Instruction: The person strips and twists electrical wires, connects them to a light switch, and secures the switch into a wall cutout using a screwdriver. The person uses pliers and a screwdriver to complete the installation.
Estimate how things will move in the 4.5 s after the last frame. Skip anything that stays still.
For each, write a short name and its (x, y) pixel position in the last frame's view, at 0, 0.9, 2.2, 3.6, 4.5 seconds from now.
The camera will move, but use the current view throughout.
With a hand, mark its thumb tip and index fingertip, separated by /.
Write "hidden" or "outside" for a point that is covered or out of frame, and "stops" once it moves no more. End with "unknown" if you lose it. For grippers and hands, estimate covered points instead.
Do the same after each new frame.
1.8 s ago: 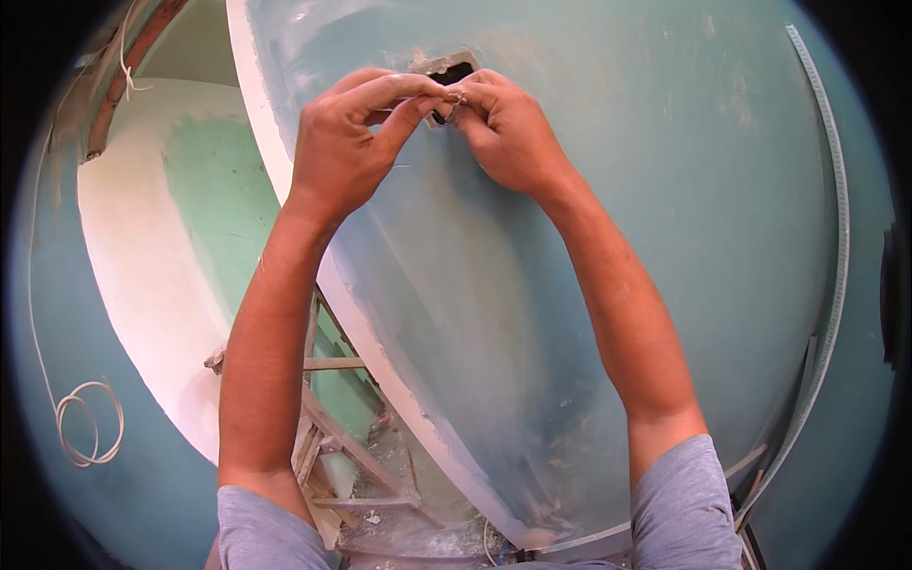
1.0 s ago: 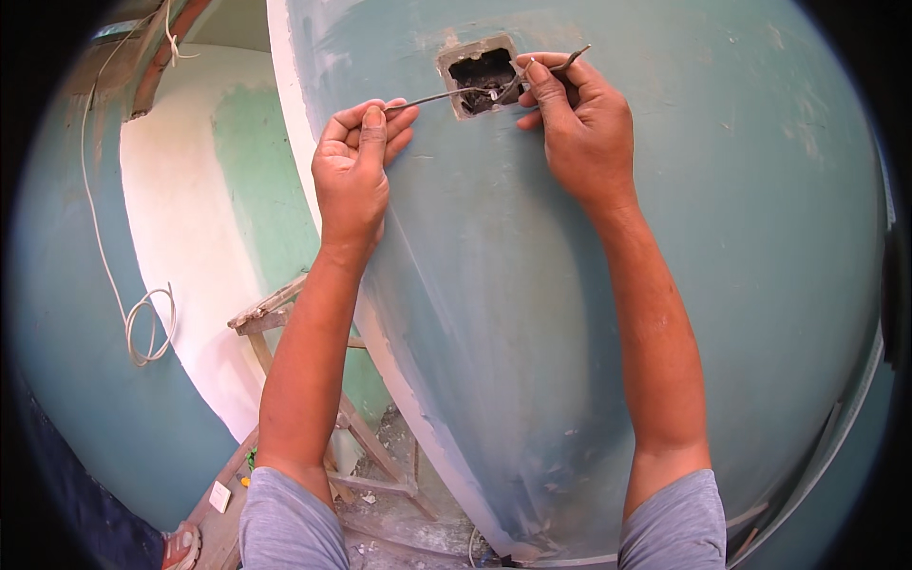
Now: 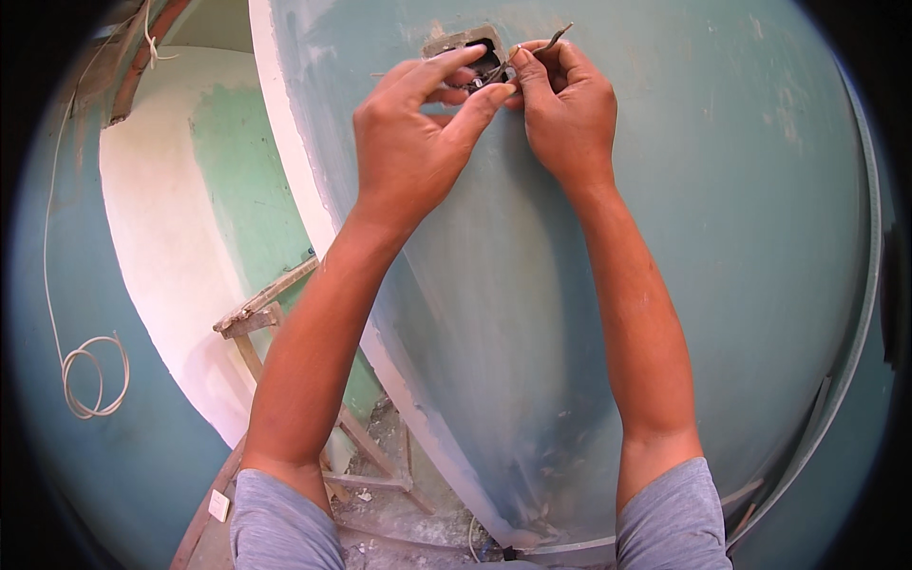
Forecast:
white electrical wire: (465, 93) (445, 112) (453, 119) (468, 115) (463, 125)
left hand: (497, 89)/(480, 58) (425, 130)/(428, 125) (450, 131)/(459, 137) (465, 99)/(465, 128) (463, 117)/(459, 114)
right hand: (519, 51)/(516, 59) (525, 52)/(520, 60) (523, 54)/(520, 63) (536, 43)/(528, 51) (532, 52)/(524, 56)

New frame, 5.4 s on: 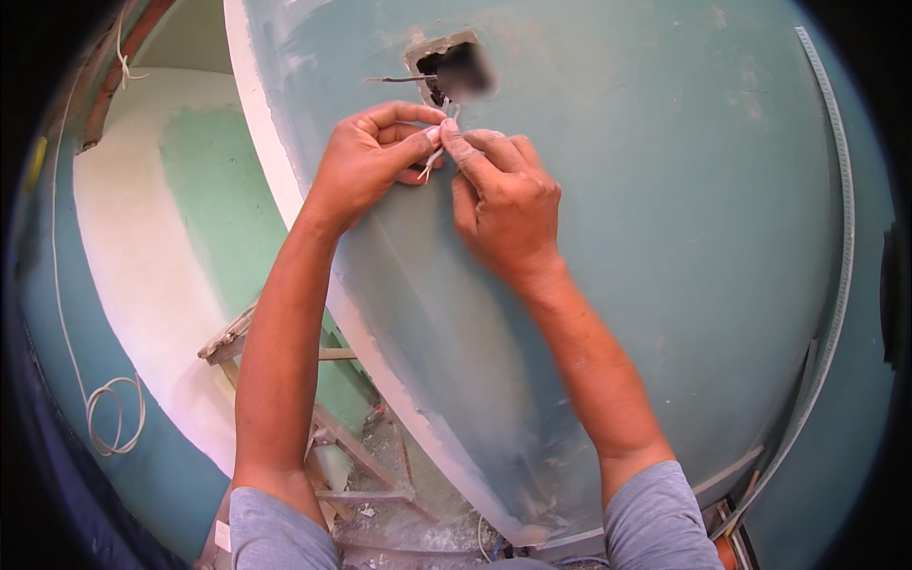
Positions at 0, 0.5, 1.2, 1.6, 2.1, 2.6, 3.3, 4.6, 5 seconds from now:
black electrical wire: (403, 78) (403, 78) (403, 78) (403, 78) (403, 78) (403, 78) (401, 60) stops
dark gray electrical wire: (455, 117) (449, 136) (535, 51) (522, 46) (480, 19) (492, 23) (493, 28) (489, 35) (491, 36)
white electrical wire: (435, 150) (428, 152) (437, 129) stops
left hand: (439, 131)/(442, 119) (437, 130)/(438, 122) (441, 129)/(443, 124) (438, 130)/(443, 122) (441, 128)/(446, 122) (426, 97)/(426, 96) (379, 41)/(396, 46) stops
right hand: (467, 170)/(451, 130) (458, 142)/(457, 117) (554, 39)/(532, 50) (545, 30)/(525, 47) outside/(480, 14) (498, 1)/(497, 23) (505, 2)/(499, 26) stops

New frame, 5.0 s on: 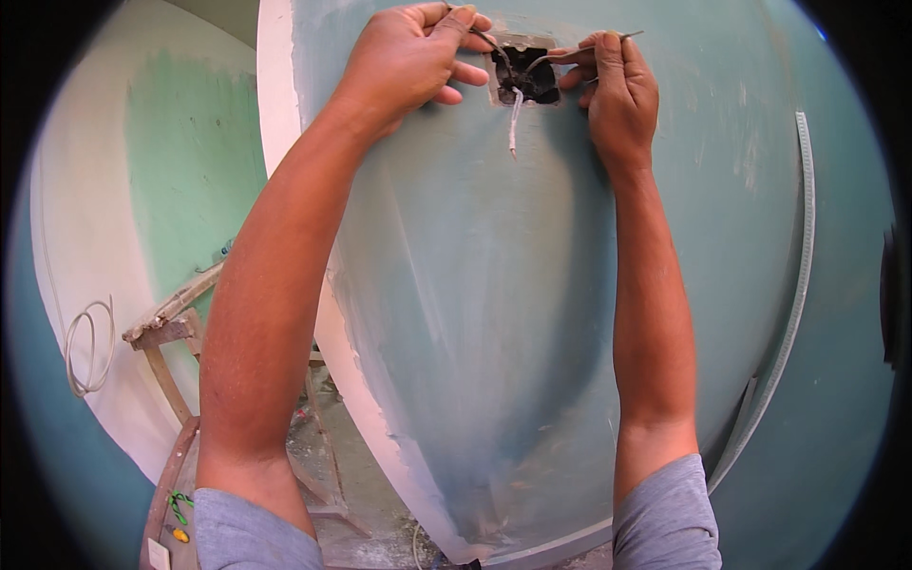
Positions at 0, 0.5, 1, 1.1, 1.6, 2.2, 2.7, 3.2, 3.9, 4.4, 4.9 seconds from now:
black electrical wire: (482, 34) (483, 39) (480, 36) (483, 35) (492, 44) (492, 44) (498, 46) (505, 41) stops
dark gray electrical wire: (573, 53) (582, 64) (572, 101) (569, 106) (569, 108) (580, 102) (586, 100) stops
white electrical wire: (514, 121) (514, 121) (514, 121) (514, 121) (514, 121) (493, 79) (484, 66) (480, 74) (501, 97) stops
left hand: (462, 11)/(469, 31) (479, 8)/(490, 35) (484, 9)/(492, 36) (486, 10)/(493, 34) (490, 77)/(475, 65) (488, 89)/(488, 79) (469, 64)/(485, 48) (465, 71)/(489, 43) (471, 106)/(491, 45) (466, 104)/(487, 44) (473, 107)/(490, 45)
right hand: (607, 34)/(581, 48) (620, 47)/(589, 58) (592, 94)/(574, 92) (586, 102)/(571, 99) (579, 104)/(565, 100) (609, 100)/(586, 103) stops

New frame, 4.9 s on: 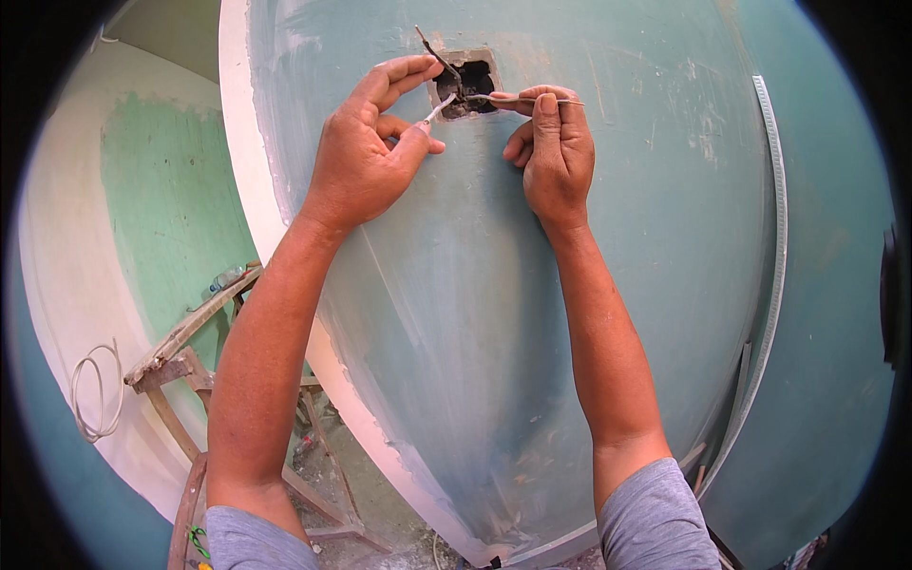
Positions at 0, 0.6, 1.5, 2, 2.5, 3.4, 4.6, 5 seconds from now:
black electrical wire: (440, 58) (451, 57) (449, 55) (441, 60) (435, 54) (422, 61) (433, 58) (426, 51)
left hand: (416, 126)/(423, 65) (431, 126)/(437, 62) (412, 119)/(434, 61) (445, 74)/(426, 65) (424, 46)/(410, 49) (417, 49)/(407, 45) (428, 46)/(420, 50) (413, 34)/(408, 42)

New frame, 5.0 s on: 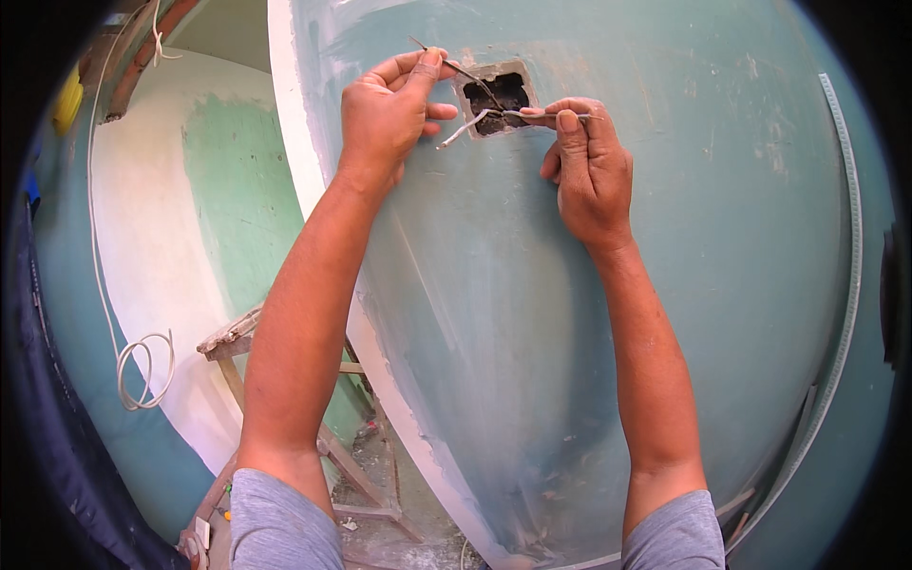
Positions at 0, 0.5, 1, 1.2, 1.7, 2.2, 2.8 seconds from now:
black electrical wire: (457, 68) (471, 63) (506, 59) stops
left hand: (440, 54)/(444, 59) (464, 36)/(452, 40) (507, 24)/(496, 34) (516, 22)/(503, 33) (520, 25)/(502, 36) (519, 23)/(505, 35) (511, 70)/(516, 49)

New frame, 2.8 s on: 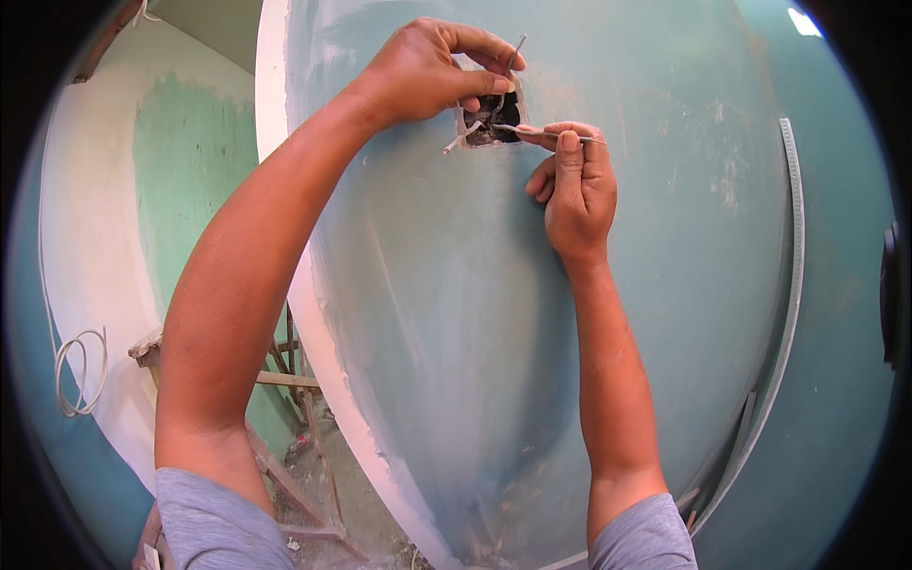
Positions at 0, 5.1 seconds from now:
white light switch: (151, 559) (134, 535)
left hand: (512, 87)/(518, 67) (117, 522)/(140, 521)

